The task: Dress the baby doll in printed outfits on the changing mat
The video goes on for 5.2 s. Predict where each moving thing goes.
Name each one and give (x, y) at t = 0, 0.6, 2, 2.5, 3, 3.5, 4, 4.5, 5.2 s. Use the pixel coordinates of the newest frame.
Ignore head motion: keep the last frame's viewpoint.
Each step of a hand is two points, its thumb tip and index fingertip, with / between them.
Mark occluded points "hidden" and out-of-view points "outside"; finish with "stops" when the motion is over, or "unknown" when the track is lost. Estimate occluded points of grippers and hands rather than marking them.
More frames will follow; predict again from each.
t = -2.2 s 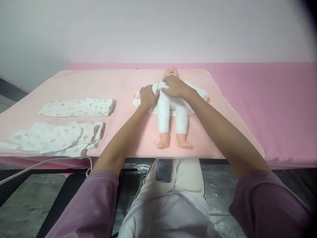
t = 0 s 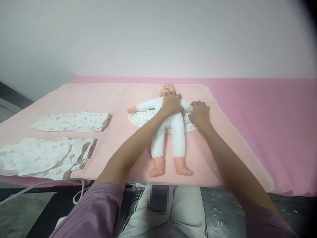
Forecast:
baby doll with white body: (169, 115) (163, 115) (271, 115) (291, 122) stops
white printed baby shirt: (186, 119) (187, 118) (165, 116) (165, 116) (168, 117) (169, 117) (168, 117) (167, 118) (166, 136)
left hand: (181, 109)/(180, 100) (168, 99)/(169, 93) (242, 103)/(229, 103) (233, 111)/(235, 106) (142, 118)/(132, 114) (134, 119)/(130, 122) (155, 132)/(156, 120) (145, 133)/(149, 133) (157, 118)/(161, 116)
right hand: (191, 114)/(191, 107) (194, 110)/(198, 96) unknown

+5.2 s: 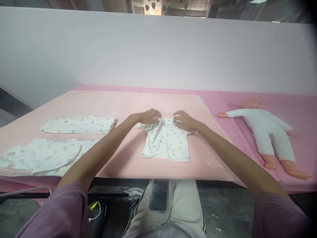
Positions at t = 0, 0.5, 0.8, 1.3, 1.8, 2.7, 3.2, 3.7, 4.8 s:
left hand: (160, 122)/(162, 120) (152, 120)/(147, 121) (143, 116)/(138, 115) (151, 122)/(150, 120) (151, 153)/(154, 148) (164, 128)/(165, 125) (166, 123)/(168, 121) (139, 120)/(132, 122) (156, 126)/(158, 123)
right hand: (176, 124)/(174, 123) (166, 126)/(167, 125) (161, 119)/(163, 120) (165, 125)/(168, 122) (162, 148)/(161, 149) (191, 122)/(192, 124) (192, 122)/(197, 121) (194, 119)/(200, 126) (168, 126)/(170, 128)

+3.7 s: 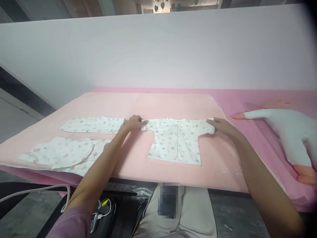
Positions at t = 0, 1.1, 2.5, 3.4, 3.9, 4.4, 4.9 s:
white printed baby shirt: (176, 140) (169, 140) (170, 139) (171, 145) (171, 141) (169, 142) (172, 141)
left hand: (148, 121)/(141, 122) (165, 127)/(167, 124) (148, 117)/(146, 120) (166, 113)/(163, 115) (152, 114)/(149, 118) (152, 115)/(149, 118) (159, 115)/(156, 118)
right hand: (207, 121)/(214, 128) (178, 128)/(180, 129) (198, 123)/(202, 113) (169, 132)/(172, 129) (171, 133)/(173, 135) (170, 134)/(173, 132) (187, 139)/(178, 134)

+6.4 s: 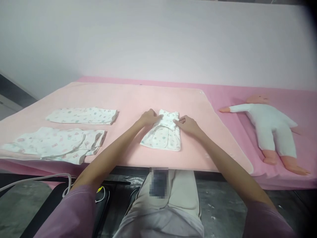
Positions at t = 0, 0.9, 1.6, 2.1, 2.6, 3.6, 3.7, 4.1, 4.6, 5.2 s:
white printed baby shirt: (164, 132) (164, 145) (104, 144) (94, 115) stops
left hand: (163, 117)/(157, 117) (157, 136)/(159, 130) (90, 133)/(93, 128) (91, 113)/(87, 107) (77, 126)/(77, 123) (149, 175)/(152, 174) (151, 173)/(153, 173) (153, 174)/(156, 171) (154, 178)/(160, 175) (157, 182)/(160, 174)
right hand: (174, 121)/(179, 121) (175, 138)/(174, 132) (99, 143)/(110, 133) (97, 124)/(97, 119) (146, 224)/(143, 222) (168, 185)/(171, 182) (165, 185)/(168, 182) (163, 181)/(168, 180) (164, 186)/(165, 172) (166, 184)/(165, 175)

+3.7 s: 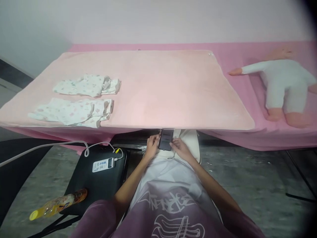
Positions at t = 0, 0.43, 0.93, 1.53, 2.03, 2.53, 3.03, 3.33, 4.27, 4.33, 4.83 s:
left hand: (158, 136)/(160, 136) (159, 137)/(162, 135) (161, 138)/(166, 136) (164, 141)/(166, 136) (163, 140)/(166, 136) (163, 139)/(166, 136) (165, 140)/(166, 136) (163, 139)/(166, 136) (164, 138)/(165, 138) (164, 138)/(165, 138) (164, 141)/(166, 136)
right hand: (170, 143)/(173, 142) (169, 141)/(173, 141) (169, 143)/(170, 135) stops

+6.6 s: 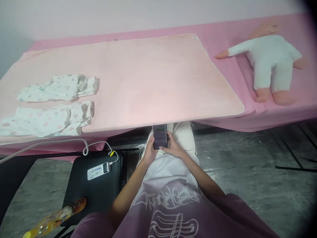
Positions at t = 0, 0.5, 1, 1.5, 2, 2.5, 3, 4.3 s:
left hand: (155, 136)/(158, 132) (156, 137)/(158, 132) (155, 137)/(158, 133) (155, 137)/(159, 132) (156, 137)/(159, 133) (157, 144)/(160, 139) stops
right hand: (160, 148)/(164, 130) (159, 144)/(163, 131) (163, 137)/(163, 134) (163, 137)/(163, 135) (164, 141)/(163, 133) (159, 129)/(160, 126) stops

